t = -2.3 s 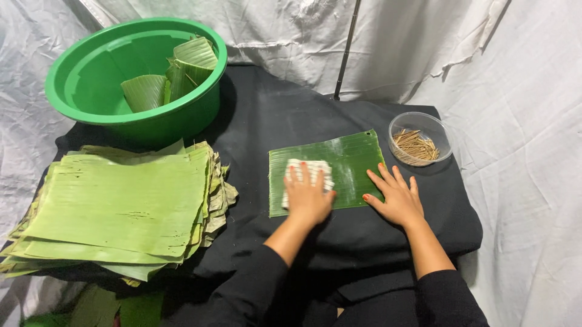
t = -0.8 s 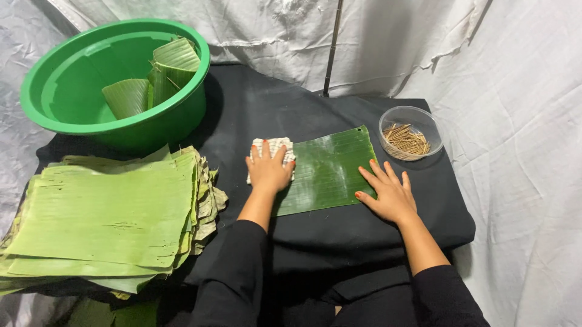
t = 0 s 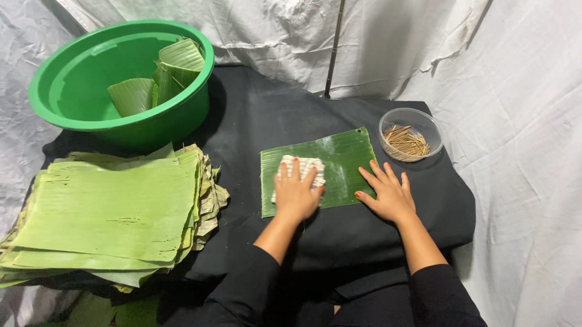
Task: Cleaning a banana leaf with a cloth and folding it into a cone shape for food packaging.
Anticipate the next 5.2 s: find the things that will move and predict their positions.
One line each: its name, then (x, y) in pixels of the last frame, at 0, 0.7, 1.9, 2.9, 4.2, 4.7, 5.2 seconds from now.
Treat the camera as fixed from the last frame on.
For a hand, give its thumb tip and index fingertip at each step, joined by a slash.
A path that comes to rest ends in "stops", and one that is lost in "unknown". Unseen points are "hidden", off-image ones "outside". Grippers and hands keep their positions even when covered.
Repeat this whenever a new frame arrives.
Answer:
white checked cloth: (299, 179) (319, 180) (296, 179) (368, 175) (305, 159) (355, 150) (331, 163)
left hand: (322, 187)/(314, 170) (342, 187)/(330, 168) (268, 187)/(266, 170) stops
right hand: (356, 194)/(360, 170) (357, 192)/(360, 169) (324, 183)/(326, 166) (345, 178)/(350, 165) (288, 169)/(283, 157) (336, 152)/(337, 139) (312, 171)/(309, 156)

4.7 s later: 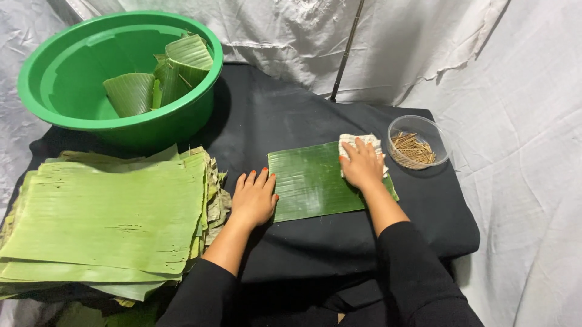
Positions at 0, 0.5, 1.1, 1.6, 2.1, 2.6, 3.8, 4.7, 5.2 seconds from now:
white checked cloth: (362, 156) (340, 169) (348, 175) (342, 189) (335, 190) (374, 195) (353, 182) (329, 175) (381, 183)
right hand: (343, 158)/(344, 145) (320, 176)/(317, 161) (328, 179)/(327, 164) (324, 196)/(320, 178) (316, 203)/(311, 187) (354, 205)/(350, 186) (330, 187)/(327, 174) (308, 184)/(303, 171) (358, 186)/(356, 170)

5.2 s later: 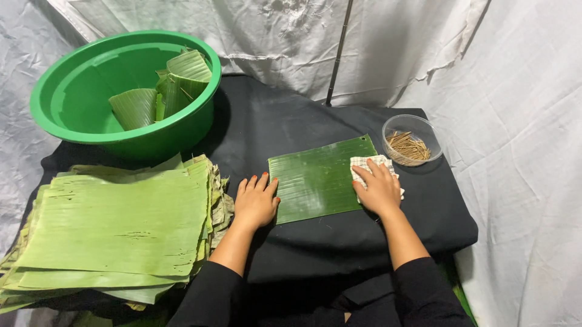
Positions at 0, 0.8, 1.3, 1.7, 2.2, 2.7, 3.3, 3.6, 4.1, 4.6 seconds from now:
white checked cloth: (376, 178) (369, 188) (440, 201) stops
dark green banana leaf: (328, 180) (328, 180) (328, 180) (328, 180) (329, 178) (333, 173) (335, 183) (321, 188) (325, 192) (317, 186)
left hand: (276, 199)/(275, 181) (278, 198)/(274, 181) (291, 228)/(286, 191) (290, 224)/(290, 196) (295, 227)/(291, 194) (272, 205)/(278, 198) (259, 155)/(261, 151) (260, 164)/(261, 161) (263, 166)/(267, 160) (253, 164)/(258, 163)
right hand: (356, 184)/(354, 169) (351, 194)/(344, 180) (424, 197)/(413, 189) (404, 204)/(398, 186) (388, 193)/(384, 191) (399, 179)/(397, 177) (397, 140)/(400, 133) (370, 157)/(370, 151) (366, 161)/(364, 155) (391, 149)/(373, 151)

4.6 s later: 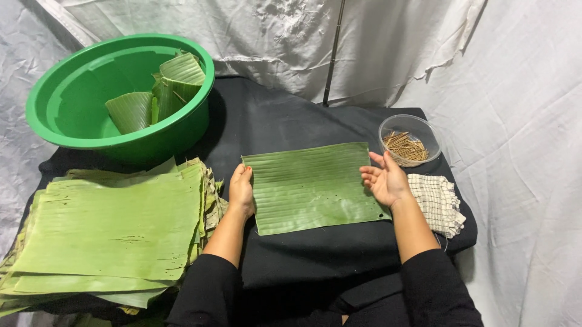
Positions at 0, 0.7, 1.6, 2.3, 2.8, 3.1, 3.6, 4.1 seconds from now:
dark green banana leaf: (314, 188) (308, 191) (308, 193) (316, 179) (317, 167) (324, 172) (332, 185) (331, 184)
left hand: (249, 167)/(253, 166) (250, 168)/(256, 167) (258, 180)/(256, 167) (282, 163)/(260, 142) (308, 195)/(310, 160) (307, 206)/(310, 154) (315, 220)/(315, 199) (305, 216)/(327, 186)
right hand: (388, 150)/(370, 152) (374, 157)/(357, 159) (336, 187)/(335, 177) (331, 196)/(328, 187) (329, 193)/(338, 195) (331, 199)/(345, 197) (337, 201)/(346, 192) (343, 185)/(350, 176)

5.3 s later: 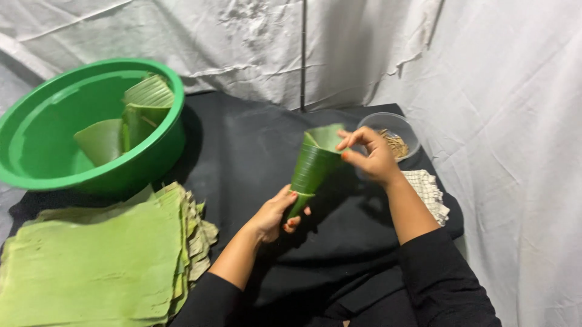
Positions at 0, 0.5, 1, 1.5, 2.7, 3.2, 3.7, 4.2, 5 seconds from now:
dark green banana leaf: (313, 168) (342, 122) (342, 123) (340, 122) (336, 121) (335, 122) (331, 118) (330, 114) (335, 108)
thin wooden toothpick: hidden hidden hidden hidden hidden hidden (377, 125) (355, 135) (354, 136)
left hand: (294, 193)/(302, 181) (344, 147)/(341, 139) (349, 148)/(343, 140) (346, 148)/(341, 140) (342, 145)/(335, 136) (341, 145)/(333, 135) (334, 142)/(328, 133) (328, 137)/(328, 126) (334, 136)/(326, 123)
right hand: (340, 155)/(351, 149) (431, 124)/(432, 128) (399, 132)/(392, 134) (391, 139)/(392, 141) (401, 143)/(395, 143) (390, 145)/(390, 146) (383, 125)/(380, 123) (361, 135)/(358, 135) (359, 134)/(358, 136)

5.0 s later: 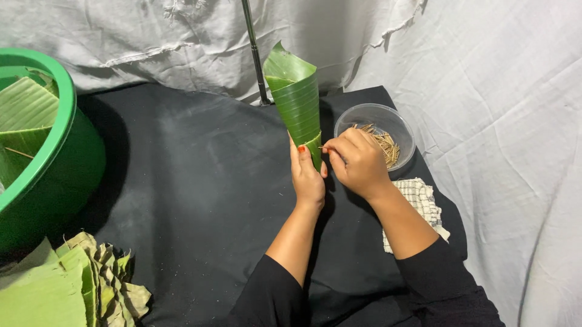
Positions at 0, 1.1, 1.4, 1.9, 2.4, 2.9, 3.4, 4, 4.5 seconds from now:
dark green banana leaf: (299, 107) (320, 110) (321, 110) (324, 112) (328, 113) (335, 111) (335, 109) (366, 106) (378, 107)
thin wooden toothpick: (322, 148) (332, 146) (331, 146) (331, 147) (332, 148) (336, 150) (335, 151) (344, 164) (353, 172)
left hand: (298, 146)/(289, 125) (317, 149)/(304, 123) (317, 148)/(305, 122) (319, 151)/(312, 128) (319, 150)/(319, 128) (321, 151)/(327, 129) (322, 151)/(326, 129) (369, 176)/(343, 138) (367, 190)/(360, 179)
right hand: (329, 145)/(327, 147) (342, 140)/(336, 145) (343, 138)/(336, 145) (345, 141)/(335, 147) (339, 143)/(336, 147) (341, 146)/(354, 139) (337, 147)/(359, 145) (355, 135)/(391, 95) (367, 134)/(381, 101)

